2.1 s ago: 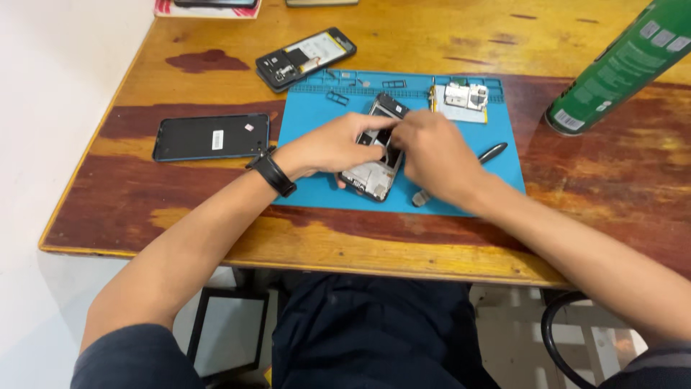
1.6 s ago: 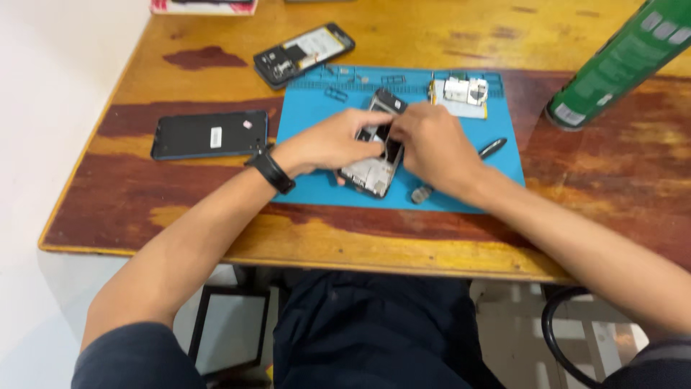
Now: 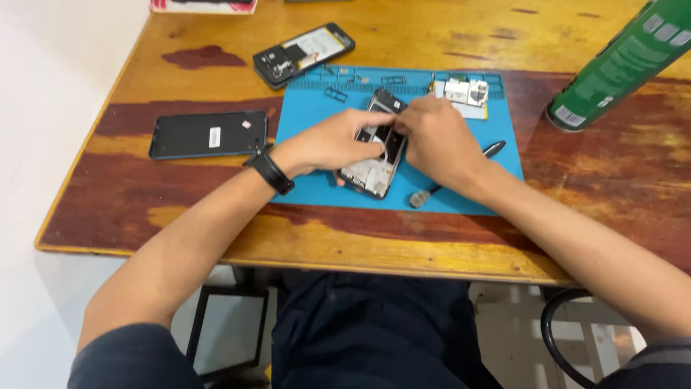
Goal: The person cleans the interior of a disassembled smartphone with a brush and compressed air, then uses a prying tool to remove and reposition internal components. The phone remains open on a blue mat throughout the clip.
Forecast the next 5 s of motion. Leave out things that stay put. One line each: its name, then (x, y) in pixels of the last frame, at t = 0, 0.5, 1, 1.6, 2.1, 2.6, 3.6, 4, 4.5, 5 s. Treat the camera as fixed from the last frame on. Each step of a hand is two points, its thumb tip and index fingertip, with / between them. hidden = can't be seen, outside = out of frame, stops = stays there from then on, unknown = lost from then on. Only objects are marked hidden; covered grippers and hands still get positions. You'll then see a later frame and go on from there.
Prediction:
right hand: (409, 127)/(401, 124) (417, 120)/(407, 116) (428, 117)/(409, 112) (424, 129)/(404, 117) (425, 132)/(409, 125) (421, 127)/(409, 120) (416, 128)/(404, 123) stops

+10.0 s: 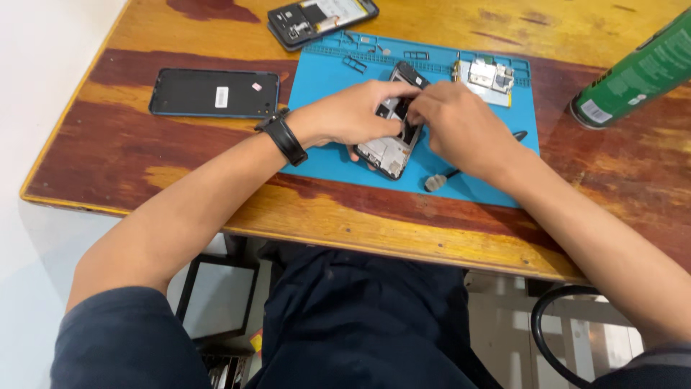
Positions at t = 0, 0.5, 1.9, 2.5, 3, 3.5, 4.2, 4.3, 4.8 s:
opened smartphone chassis with silver and black interior: (392, 121) (390, 116) (390, 132) (390, 124) (392, 125) (391, 126) (394, 125) (394, 128) (372, 130)
black-handled cleaning brush: (474, 160) (474, 160) (474, 160) (474, 160) (474, 160) (474, 160) (474, 160) (474, 160) (489, 175)
left hand: (398, 129)/(420, 93) (398, 127)/(420, 95) (397, 136)/(420, 99) (394, 133)/(416, 98) (396, 131)/(419, 92) (398, 134)/(418, 94) (398, 135)/(419, 100) (402, 140)/(426, 102) (365, 144)/(392, 54)
right hand: (433, 121)/(417, 116) (430, 122)/(414, 115) (430, 139)/(411, 129) (430, 145)/(410, 135) (430, 142)/(411, 134) (433, 140)/(416, 133) (447, 120)/(435, 113) (467, 115)/(448, 103) (486, 181)/(490, 162)

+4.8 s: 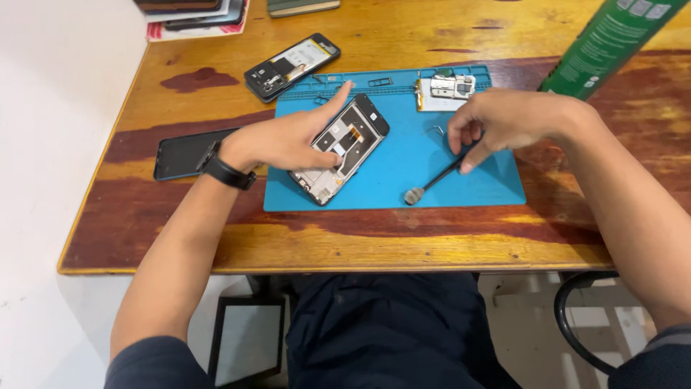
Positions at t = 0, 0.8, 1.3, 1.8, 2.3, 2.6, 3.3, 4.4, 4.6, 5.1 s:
black-handled cleaning brush: (446, 171) (405, 130) (379, 148) (380, 131) (391, 119) (394, 118) (383, 136) (393, 123) (381, 134) (402, 115)
left hand: (336, 163)/(344, 79) (335, 164)/(351, 91) (332, 163)/(347, 88) (335, 164)/(353, 88) (331, 163)/(346, 86) (331, 163)/(348, 87) (333, 164)/(355, 85) (332, 165)/(352, 86) stops
right hand: (458, 175)/(461, 156) (417, 129)/(416, 124) (415, 130)/(410, 123) (410, 119)/(408, 109) (412, 120)/(410, 108) (412, 120)/(408, 111) (413, 122)/(406, 109) (410, 115)/(407, 105) (413, 120)/(408, 108) (416, 112)/(409, 102)

